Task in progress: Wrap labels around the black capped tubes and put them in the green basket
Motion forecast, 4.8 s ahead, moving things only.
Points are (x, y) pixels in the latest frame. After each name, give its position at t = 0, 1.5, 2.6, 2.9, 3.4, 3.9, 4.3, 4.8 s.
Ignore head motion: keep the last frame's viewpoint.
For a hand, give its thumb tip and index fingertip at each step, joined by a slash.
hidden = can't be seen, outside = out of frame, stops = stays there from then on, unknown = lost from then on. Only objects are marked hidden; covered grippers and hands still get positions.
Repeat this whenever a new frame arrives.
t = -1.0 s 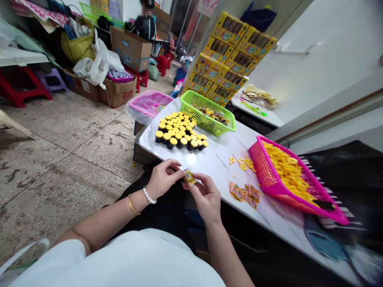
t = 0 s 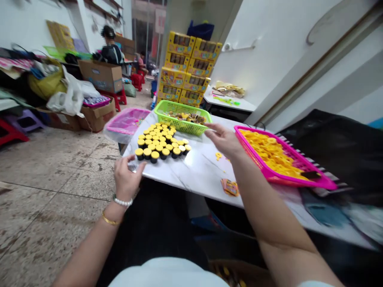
black tube with yellow cap: (139, 154) (139, 154) (139, 154) (139, 154) (139, 154) (186, 181) (179, 186) (177, 188)
yellow printed label sleeve: hidden (187, 183) (175, 197) (170, 195) (159, 196) (165, 188) (167, 186) (173, 187)
left hand: (142, 161)/(135, 156) (187, 184)/(184, 185) (175, 201)/(175, 199) (166, 196)/(167, 196) (159, 191)/(155, 198) (165, 185)/(165, 187) (166, 183)/(165, 185) (164, 188)/(161, 176)
right hand: (203, 130)/(204, 125) (194, 183)/(188, 180) (178, 196)/(176, 205) (172, 197)/(170, 201) (171, 188)/(172, 186) (187, 183)/(186, 178) (181, 187)/(184, 184) (179, 196)/(182, 186)

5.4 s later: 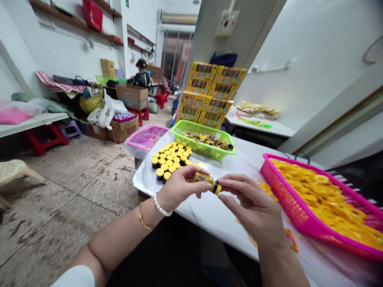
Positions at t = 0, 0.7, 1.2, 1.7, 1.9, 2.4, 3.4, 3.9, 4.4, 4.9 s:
black tube with yellow cap: (209, 183) (216, 143) (204, 155) (196, 163) (197, 165) (192, 176) hidden hidden hidden hidden
yellow printed label sleeve: (205, 181) (215, 142) (203, 153) (195, 162) (197, 164) (192, 175) hidden hidden hidden hidden
yellow printed label sleeve: hidden hidden hidden hidden hidden hidden hidden (243, 217) (195, 212) (192, 214)
left hand: (217, 188)/(208, 179) (219, 135)/(207, 131) (209, 149)/(204, 151) (200, 145)/(191, 156) (201, 156)/(190, 166) (196, 162)/(190, 176) (181, 226)/(180, 231) (187, 226)/(185, 229) (194, 201)/(191, 205) (184, 212)/(181, 207)
right hand: (217, 195)/(217, 182) (223, 152)/(229, 142) (209, 159)/(210, 151) (200, 166)/(198, 157) (205, 172)/(207, 168) (198, 177)/(199, 175) (246, 219)/(245, 222) (243, 213)/(245, 218) (197, 201)/(193, 200) (196, 204)/(193, 219)

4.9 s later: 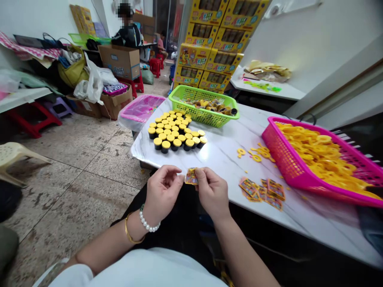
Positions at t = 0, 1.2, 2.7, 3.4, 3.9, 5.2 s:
black tube with yellow cap: hidden hidden (172, 166) (170, 175) (172, 174) (177, 178)
yellow printed label sleeve: (192, 176) (169, 176) (164, 167) (162, 172) (170, 173) (176, 176)
left hand: (184, 175)/(181, 171) (170, 179)/(169, 178) (162, 162)/(163, 166) (167, 173)/(172, 169) (182, 179)/(180, 169) (179, 166)/(178, 180)
right hand: (196, 167)/(193, 180) (172, 177)/(171, 185) (174, 167)/(175, 160) (174, 182)/(176, 170) (182, 180)/(179, 171) (183, 179)/(183, 178)

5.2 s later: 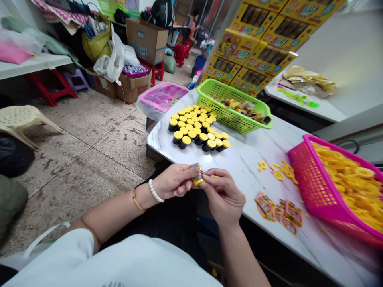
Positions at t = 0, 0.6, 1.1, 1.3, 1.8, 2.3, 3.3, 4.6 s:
black tube with yellow cap: (197, 177) (257, 108) hidden hidden hidden hidden hidden hidden
yellow printed label sleeve: (196, 175) (255, 107) hidden hidden hidden hidden hidden hidden
yellow printed label sleeve: (219, 180) (219, 180) (217, 179) (226, 184) (204, 173) (190, 175) (176, 174) (186, 157)
left hand: (204, 166)/(196, 179) (200, 174)/(197, 180) (202, 180)/(195, 185) (205, 176)/(198, 182) (193, 175)/(189, 176) (183, 175)/(184, 174) (180, 175)/(180, 176) (184, 156)/(180, 158)
right hand: (203, 180)/(205, 178) (252, 109)/(262, 95) (217, 177)/(216, 180) (220, 175)/(217, 178) (197, 175)/(193, 182) (196, 176)/(192, 190) (185, 177)/(183, 188) (201, 163)/(203, 158)

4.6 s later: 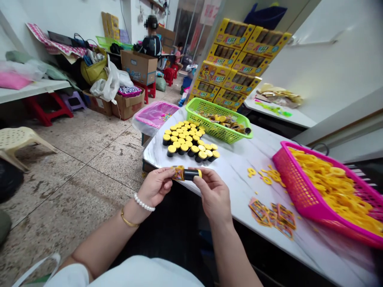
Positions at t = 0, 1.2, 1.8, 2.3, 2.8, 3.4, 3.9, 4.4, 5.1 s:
black tube with yellow cap: (191, 175) (195, 186) (196, 186) (188, 192) (189, 197) (196, 203) (192, 203) (194, 202) (191, 198)
yellow printed label sleeve: (178, 172) (177, 180) (186, 182) (186, 192) (191, 196) (198, 201) (192, 201) (194, 201) (190, 196)
left hand: (178, 170)/(175, 172) (177, 176)/(175, 180) (184, 175)/(182, 181) (191, 194)/(191, 185) (198, 198)/(193, 196) (193, 192)/(190, 205) (194, 192)/(191, 201) (196, 191)/(191, 204) (198, 194)/(190, 209)
right hand: (194, 175)/(195, 171) (192, 191)/(200, 183) (195, 188)/(201, 184) (190, 201)/(196, 190) (193, 207)/(197, 198) (200, 209)/(202, 204) (196, 207)/(197, 202) (198, 206)/(198, 204) (196, 206)/(196, 202)

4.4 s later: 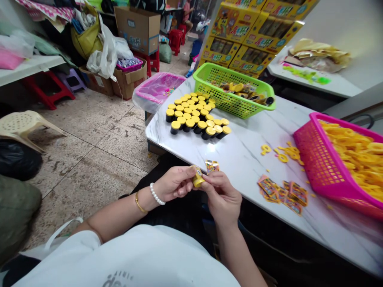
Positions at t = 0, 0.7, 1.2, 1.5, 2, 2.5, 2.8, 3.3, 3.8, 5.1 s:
black tube with yellow cap: (197, 179) (195, 175) (226, 140) (255, 74) hidden hidden hidden hidden hidden hidden
yellow printed label sleeve: (197, 177) (194, 172) (225, 139) (255, 74) hidden hidden hidden hidden hidden hidden
yellow printed label sleeve: (212, 167) (212, 167) (212, 167) (212, 167) (213, 166) (222, 164) (200, 163) (183, 162) (186, 163) (192, 165)
black tube with yellow cap: (175, 128) (175, 128) (175, 128) (175, 128) (174, 126) (200, 141) (200, 141) (198, 140) (201, 163) (205, 167)
left hand: (201, 167)/(195, 180) (202, 170)/(193, 185) (189, 156)/(189, 165) (184, 152)/(179, 153) (181, 130)/(172, 130) (199, 148)/(194, 137) (197, 168)/(196, 167) (183, 159)/(179, 165) (188, 161)/(182, 166) (189, 159)/(185, 163)
right hand: (203, 182)/(202, 180) (201, 182)/(200, 178) (221, 140)/(222, 140) (253, 84)/(254, 86) (215, 164)/(213, 167) (232, 163)/(230, 163) (206, 168)/(203, 165) (196, 145)/(200, 140) (202, 166)/(203, 158) (205, 167)/(209, 164)

